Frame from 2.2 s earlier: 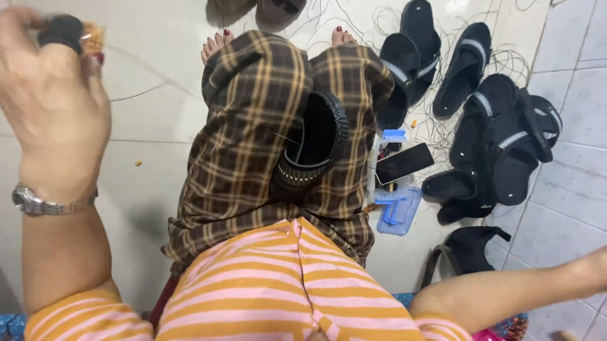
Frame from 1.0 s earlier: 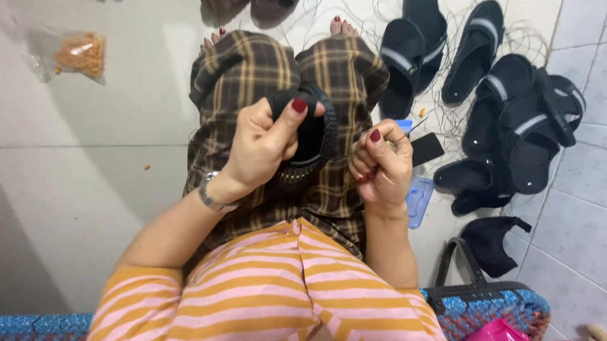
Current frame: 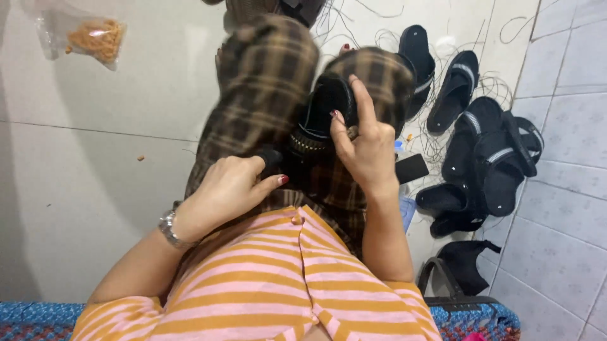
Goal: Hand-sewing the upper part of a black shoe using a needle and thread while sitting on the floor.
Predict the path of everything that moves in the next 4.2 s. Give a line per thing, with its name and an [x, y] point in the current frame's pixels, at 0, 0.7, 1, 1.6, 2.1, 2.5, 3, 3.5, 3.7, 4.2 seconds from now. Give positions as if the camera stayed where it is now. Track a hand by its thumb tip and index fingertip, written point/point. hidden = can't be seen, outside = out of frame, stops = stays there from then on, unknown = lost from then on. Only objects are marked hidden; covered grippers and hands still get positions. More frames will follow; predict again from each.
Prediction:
black studded sandal: [321, 123] [318, 120] [318, 120] [324, 131] [322, 129] [319, 126] [328, 113] stops
wooden-handled sewing awl: [354, 133] [367, 149] [372, 156] [370, 161] [366, 155] [360, 153] [366, 168] [346, 153] [344, 156] [384, 178]
black sewing thread: hidden [131, 101] [250, 143] [315, 134] [315, 134] [315, 134] [314, 127] [324, 141] [326, 143] [337, 153]
left hand: [281, 178]/[257, 183] [11, 95]/[11, 66] [165, 54]/[126, 38] [345, 125]/[323, 90] [346, 126]/[325, 88] [346, 122]/[323, 86] [282, 119]/[280, 139] [314, 143]/[287, 143] [317, 145]/[298, 146] [318, 142]/[330, 108]
right hand: [334, 116]/[350, 76] [380, 165]/[370, 141] [369, 164]/[347, 137] [364, 176]/[351, 137] [360, 165]/[352, 140] [349, 156]/[346, 141] [349, 158]/[350, 145] [343, 157]/[347, 148] [347, 164]/[347, 149] [352, 177]/[361, 159]

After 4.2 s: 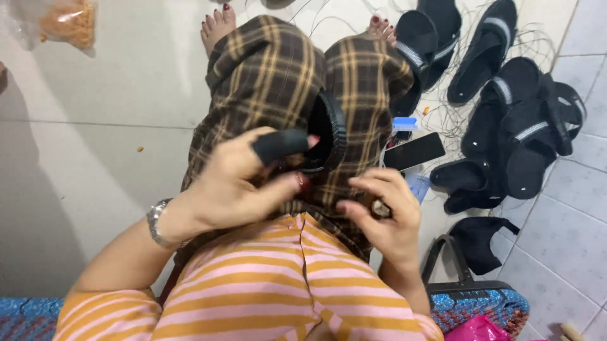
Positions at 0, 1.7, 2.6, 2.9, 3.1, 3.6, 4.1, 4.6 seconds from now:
black studded sandal: [324, 134] [324, 134] [324, 134] [324, 134] [324, 134] [324, 134] [324, 134] [313, 147]
wooden-handled sewing awl: [380, 208] [348, 198] [309, 276] [322, 255] [331, 240] [350, 211] [366, 185] [359, 183]
black sewing thread: [327, 180] [307, 169] [300, 217] [291, 218] [293, 231] [292, 164] [247, 144] [254, 153]
left hand: [302, 179]/[314, 142] [274, 167]/[262, 166] [292, 169]/[311, 184] [236, 171]/[223, 198] [261, 186]/[284, 201] [204, 180]/[227, 180] [189, 84]/[129, 66] [341, 139]/[315, 104]
right hand: [345, 205]/[356, 185] [333, 185]/[346, 165] [295, 269]/[286, 257] [304, 267]/[284, 252] [317, 287]/[290, 274] [337, 246]/[322, 226] [365, 187]/[342, 163] [365, 199]/[345, 161]

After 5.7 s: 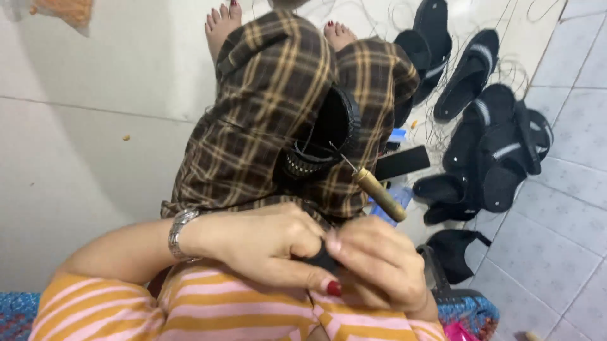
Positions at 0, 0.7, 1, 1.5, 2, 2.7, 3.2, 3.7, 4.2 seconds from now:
black studded sandal: [322, 134] [322, 134] [322, 134] [322, 134] [322, 134] [337, 142] [340, 144] [323, 140] [323, 140]
wooden-handled sewing awl: [375, 190] [375, 190] [375, 190] [363, 176] [353, 172] [392, 208] [408, 198] [372, 208] hidden
black sewing thread: [275, 139] [275, 139] [275, 139] [320, 149] [336, 157] [350, 183] [363, 183] [316, 175] [177, 80]
left hand: [330, 292]/[293, 271] [329, 282]/[347, 168] [332, 281]/[350, 177] [293, 151]/[269, 170] [311, 177]/[325, 171] [327, 173]/[333, 122] [342, 169]/[345, 117] [297, 181]/[322, 136] [148, 47]/[113, 18]
right hand: [341, 279]/[335, 251] [333, 218]/[339, 212] [332, 220]/[333, 214] [355, 187]/[363, 170] [353, 181]/[354, 168] [362, 200]/[364, 190] [380, 203]/[388, 193] [333, 200]/[329, 182] unknown

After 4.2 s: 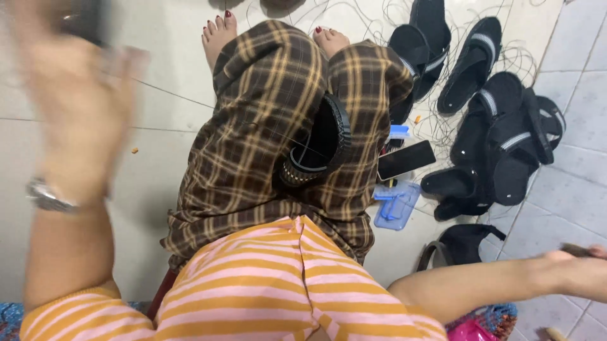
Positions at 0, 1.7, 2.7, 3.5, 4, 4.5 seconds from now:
black studded sandal: [318, 142] [318, 142] [321, 146] [333, 135] [339, 132] [337, 145]
wooden-handled sewing awl: hidden [379, 183] [373, 190] [358, 175] [375, 189] [394, 204]
black sewing thread: [175, 95] [306, 156] [315, 149] [331, 167] [361, 179] [352, 185]
left hand: [146, 66]/[111, 42] [215, 77]/[182, 58] [348, 143]/[319, 101] [308, 180]/[324, 176] [326, 178]/[341, 146] [333, 172]/[341, 122]

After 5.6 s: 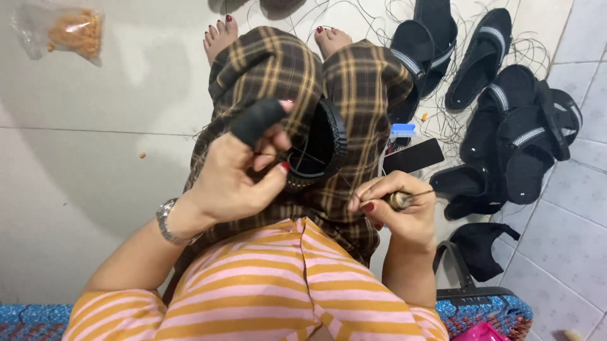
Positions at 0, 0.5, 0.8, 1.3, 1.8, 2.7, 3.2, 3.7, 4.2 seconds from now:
black studded sandal: [318, 142] [318, 142] [318, 142] [318, 142] [318, 142] [312, 153] [317, 148] [316, 145] [326, 137]
wooden-handled sewing awl: [399, 200] [360, 204] [582, 206] [373, 185] [377, 177] [385, 174] [384, 175] [369, 170] [361, 172]
black sewing thread: [327, 180] [307, 187] [149, 107] [314, 164] [332, 165] [315, 151] [315, 151] [315, 151] [327, 157]
left hand: [290, 166]/[298, 136] [299, 211]/[327, 158] [80, 21]/[37, 22] [290, 182]/[242, 173] [327, 101]/[332, 125] [320, 146]/[310, 117] [357, 133]/[324, 104] [357, 131]/[321, 97] [312, 182]/[315, 179]
right hand: [361, 205]/[366, 200] [316, 193]/[317, 178] outside [341, 174]/[345, 170] [344, 158]/[346, 165] [377, 180]/[353, 154] [382, 185]/[359, 151] [360, 171]/[351, 154] [365, 183]/[363, 163]

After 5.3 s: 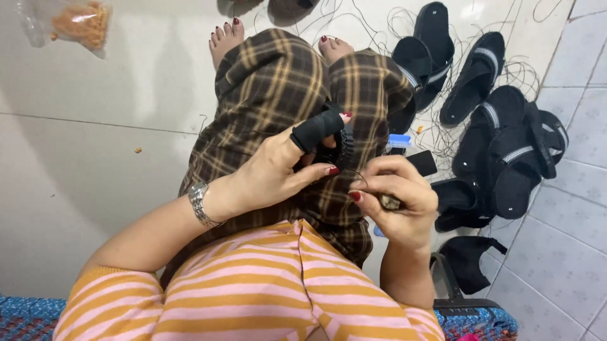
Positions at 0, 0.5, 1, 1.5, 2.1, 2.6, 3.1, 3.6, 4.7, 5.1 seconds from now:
black studded sandal: [334, 147] [336, 149] [318, 147] [318, 147] [318, 147] [313, 127] [312, 137] [324, 152] [332, 147] [314, 137]
wooden-handled sewing awl: [389, 202] [402, 184] [549, 214] [380, 184] [371, 168] [337, 170] [357, 183] [372, 194] [352, 182] [351, 181]
black sewing thread: [361, 179] [352, 175] [315, 155] [324, 172] [328, 159] [312, 149] [184, 134] hidden hidden [317, 186]
left hand: [333, 170]/[340, 119] [324, 168]/[331, 138] [112, 33]/[74, 27] [305, 178]/[265, 173] [308, 132]/[306, 141] [298, 171]/[285, 170] [177, 122]/[184, 105] [318, 188]/[335, 114] [329, 169]/[323, 137] [298, 205]/[306, 201]
right hand: [358, 194]/[358, 186] [375, 188]/[367, 184] [600, 202]/[595, 208] [347, 172]/[349, 171] [340, 145]/[354, 127] [328, 148]/[337, 111] [359, 223]/[342, 200] [368, 195]/[348, 173] [349, 191]/[340, 169] [349, 188]/[351, 177]

